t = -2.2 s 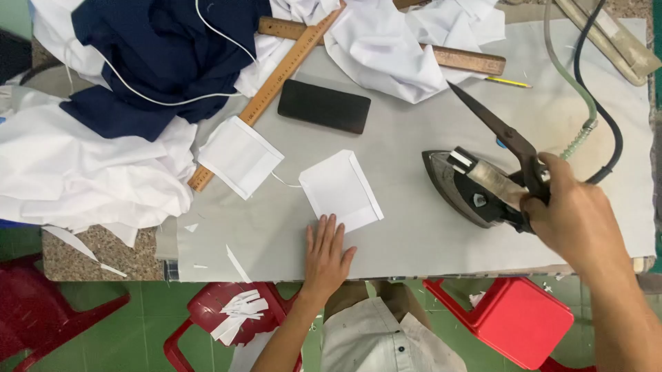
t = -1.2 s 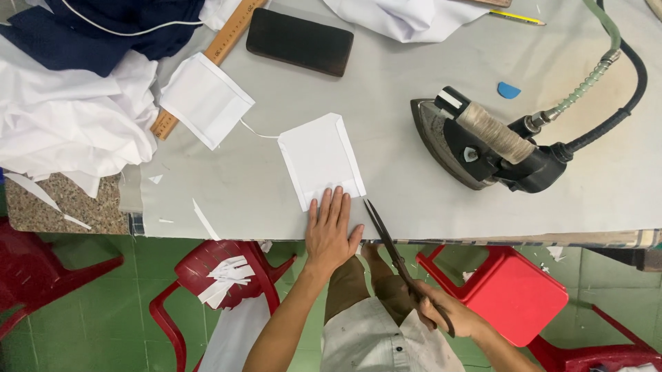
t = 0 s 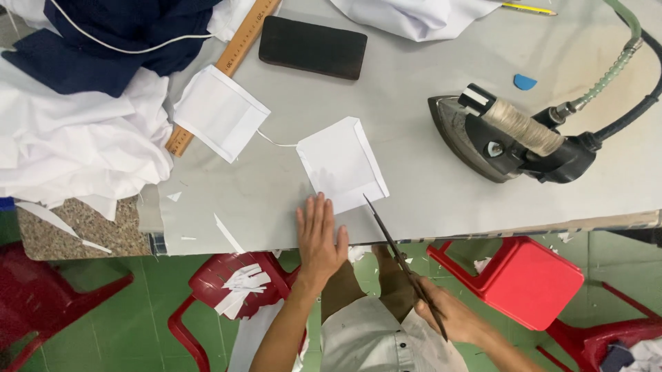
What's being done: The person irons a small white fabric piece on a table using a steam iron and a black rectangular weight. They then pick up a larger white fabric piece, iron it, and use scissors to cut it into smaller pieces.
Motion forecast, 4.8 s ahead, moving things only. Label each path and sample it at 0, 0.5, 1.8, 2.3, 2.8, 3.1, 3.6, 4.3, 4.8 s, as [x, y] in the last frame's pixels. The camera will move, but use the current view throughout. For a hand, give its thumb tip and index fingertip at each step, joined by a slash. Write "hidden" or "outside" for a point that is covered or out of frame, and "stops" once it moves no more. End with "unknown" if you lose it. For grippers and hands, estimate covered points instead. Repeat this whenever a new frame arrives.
large dark tailor scissors: [408, 271] [361, 282] [373, 64] [354, 9] stops
steam iron: [507, 139] [507, 139] [507, 139] [507, 139] [503, 126] [505, 128] [504, 157] [536, 149] [536, 149]
small white fabric pocket piece: [342, 165] [348, 166] [348, 166] [344, 163] [365, 191] [369, 195] [373, 188] [371, 192] [368, 189]
left hand: [345, 226]/[328, 200] [327, 227]/[322, 200] [340, 229]/[332, 213] [389, 223]/[375, 204] [387, 252]/[374, 233] [355, 254]/[359, 233] [376, 155]/[376, 140] [366, 163]/[376, 157] [395, 213]/[385, 177]
right hand: [414, 300]/[417, 295] [359, 311]/[366, 309] [371, 110]/[393, 96] [389, 46]/[376, 25] [514, 138]/[523, 91] [491, 119]/[505, 80] [494, 144]/[522, 123] [406, 184]/[404, 167] [417, 199]/[408, 176]

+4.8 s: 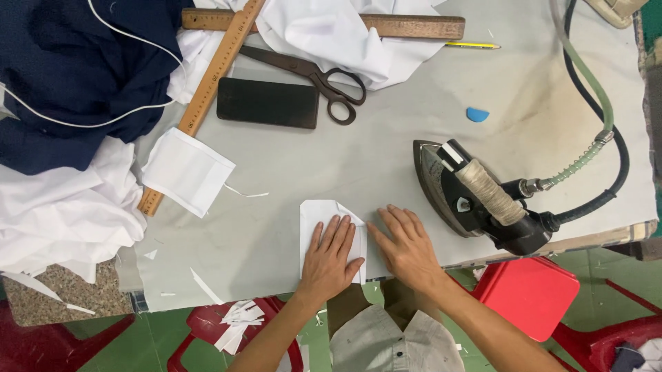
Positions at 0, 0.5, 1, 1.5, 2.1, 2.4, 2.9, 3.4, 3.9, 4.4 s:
steam iron: [481, 198] [474, 190] [460, 203] [454, 237] [441, 237] [439, 236] [434, 231] [421, 222] [420, 226] [420, 228]
black rectangular weight: [267, 103] [267, 103] [267, 103] [267, 103] [267, 103] [267, 103] [267, 103] [267, 103] [276, 132] [261, 199]
left hand: [363, 259]/[351, 225] [361, 254]/[349, 224] [362, 256]/[350, 221] [364, 258]/[356, 218] [364, 256]/[359, 218] [364, 254]/[358, 217] [365, 255]/[355, 216] [356, 243]/[345, 203] [314, 149]/[284, 113] [281, 214]/[248, 195]
right hand: [382, 245]/[370, 226] [483, 239]/[495, 200] [442, 199]/[463, 172] [420, 253]/[439, 219] [405, 261]/[418, 222] [402, 259]/[417, 223] [397, 256]/[413, 219] [386, 240]/[408, 217] [381, 237]/[405, 219] [380, 235]/[405, 219]

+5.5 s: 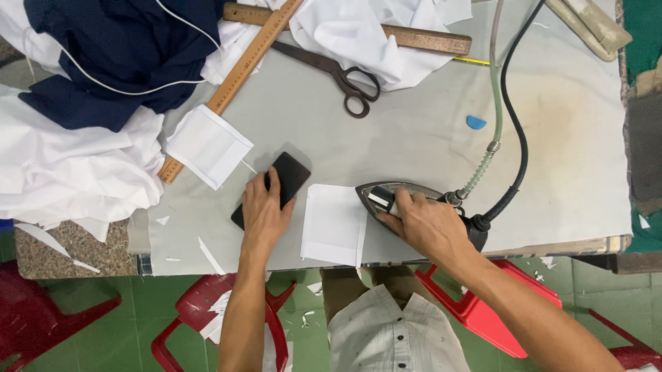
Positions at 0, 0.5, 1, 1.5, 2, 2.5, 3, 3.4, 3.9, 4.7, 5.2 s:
steam iron: [420, 213] [438, 222] [462, 191] [459, 192] [461, 193] [466, 193] [455, 194] stops
black rectangular weight: [272, 192] [343, 178] [348, 184] [348, 182] [327, 149] [278, 95] stops
small white fabric pocket piece: [334, 224] [334, 224] [334, 224] [334, 224] [334, 224] [336, 222] [262, 214] [254, 197] [296, 236] [296, 221] [301, 222]
left hand: [293, 201]/[272, 170] [329, 193]/[367, 168] [331, 193]/[367, 171] [331, 193]/[365, 170] [310, 156]/[344, 139] [327, 240]/[299, 232] [244, 222]/[238, 201] [238, 212]/[247, 184] [275, 232]/[285, 204] [317, 221]/[315, 197] [322, 235]/[324, 206]
right hand: [380, 214]/[408, 204] [409, 232]/[426, 210] [468, 185]/[492, 164] [468, 212]/[489, 170] [456, 181]/[480, 168] [458, 182]/[482, 170] [445, 179]/[469, 164] [267, 272]/[273, 244] [311, 236]/[317, 234] [333, 215]/[328, 201] [374, 217]/[379, 203]

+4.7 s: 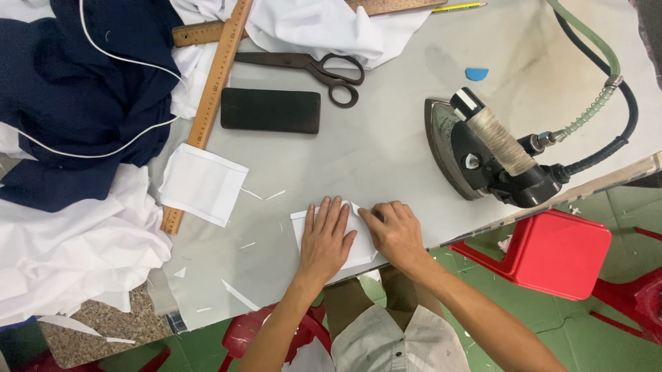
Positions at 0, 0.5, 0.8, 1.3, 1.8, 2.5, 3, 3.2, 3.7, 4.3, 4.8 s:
steam iron: [488, 153] [488, 153] [484, 151] [467, 186] [454, 224] [450, 225] [449, 224] [449, 223] [448, 222] [439, 218] [437, 217]
black rectangular weight: [270, 111] [270, 111] [270, 111] [270, 111] [270, 111] [270, 111] [270, 111] [270, 111] [270, 111] [270, 111] [282, 122]
small white fabric pocket piece: [332, 238] [337, 235] [338, 235] [335, 237] [335, 238] [338, 240] [338, 240] [338, 240] [340, 241] [341, 242] [347, 245]
left hand: [354, 232]/[344, 207] [364, 243]/[356, 212] [363, 244]/[358, 216] [366, 244]/[359, 213] [370, 244]/[363, 212] [367, 243]/[361, 211] [368, 246]/[362, 211] [369, 248]/[362, 213] [368, 245]/[359, 211] [366, 243]/[356, 209] [327, 135]/[304, 95]
right hand: [370, 221]/[361, 207] [418, 211]/[419, 195] [509, 195]/[525, 161] [448, 180]/[468, 160] [439, 248]/[435, 210] [433, 242]/[427, 211] [432, 245]/[425, 212] [431, 246]/[423, 210] [426, 243]/[423, 210] [418, 235]/[417, 206] [398, 232]/[424, 219]

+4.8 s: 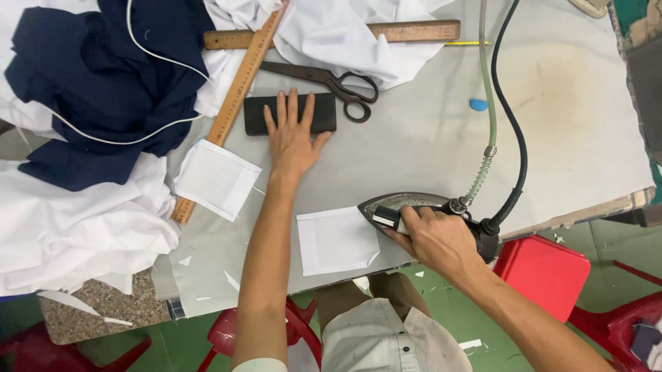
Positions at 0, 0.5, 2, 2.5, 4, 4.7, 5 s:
steam iron: [427, 222] [433, 229] [454, 235] [481, 208] [458, 191] [457, 188] [458, 184]
black rectangular weight: [290, 114] [298, 179] [343, 202] [343, 204] [320, 181] [278, 131] [278, 131]
small white fabric pocket piece: [337, 241] [337, 241] [337, 241] [337, 241] [337, 241] [338, 241] [324, 237]
left hand: [330, 134]/[312, 94] [318, 190]/[294, 161] [342, 218]/[362, 186] [339, 220]/[363, 186] [319, 202]/[338, 169] [326, 229]/[315, 217] [306, 222]/[297, 221]
right hand: [388, 230]/[414, 220] [391, 238]/[413, 213] [422, 237]/[431, 223] [461, 196]/[482, 172] [458, 174]/[477, 175] [452, 171]/[471, 171] [447, 170]/[470, 169]

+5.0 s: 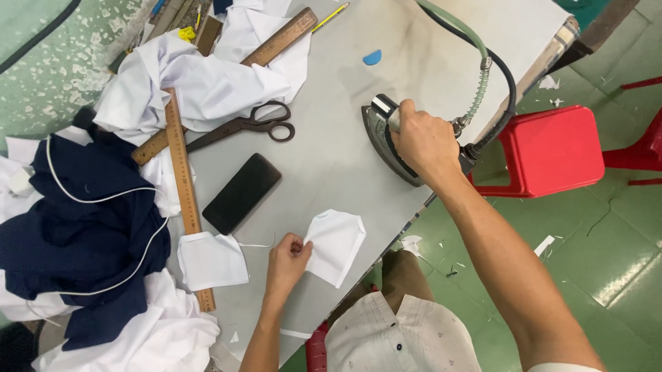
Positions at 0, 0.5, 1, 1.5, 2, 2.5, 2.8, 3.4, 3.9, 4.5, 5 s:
steam iron: [410, 141] [404, 147] [394, 147] [399, 135] [399, 135] [399, 135] [399, 135] [399, 135] [379, 161] [371, 173] [372, 179]
small white fabric pocket piece: [334, 246] [312, 245] [312, 249] [314, 251] [308, 243] [320, 249] [317, 248] [313, 243] [309, 243] [315, 243] [316, 242]
left hand: [311, 244]/[304, 247] [311, 220]/[304, 204] [314, 220]/[308, 212] [304, 226]/[309, 220] [319, 232]/[317, 218] [317, 217]/[315, 214] [307, 225]/[309, 217] [347, 242]/[327, 219] [343, 243]/[323, 221] [348, 247]/[330, 222] [350, 248]/[331, 220]
right hand: [394, 133]/[412, 121] [389, 138]/[408, 126] [372, 142]/[396, 125] [335, 226]/[329, 210] [343, 223]/[329, 216] [334, 217]/[331, 205] [345, 223]/[330, 217] [391, 164]/[382, 148] [359, 166]/[369, 138] [406, 206]/[386, 170] [357, 188]/[358, 158]

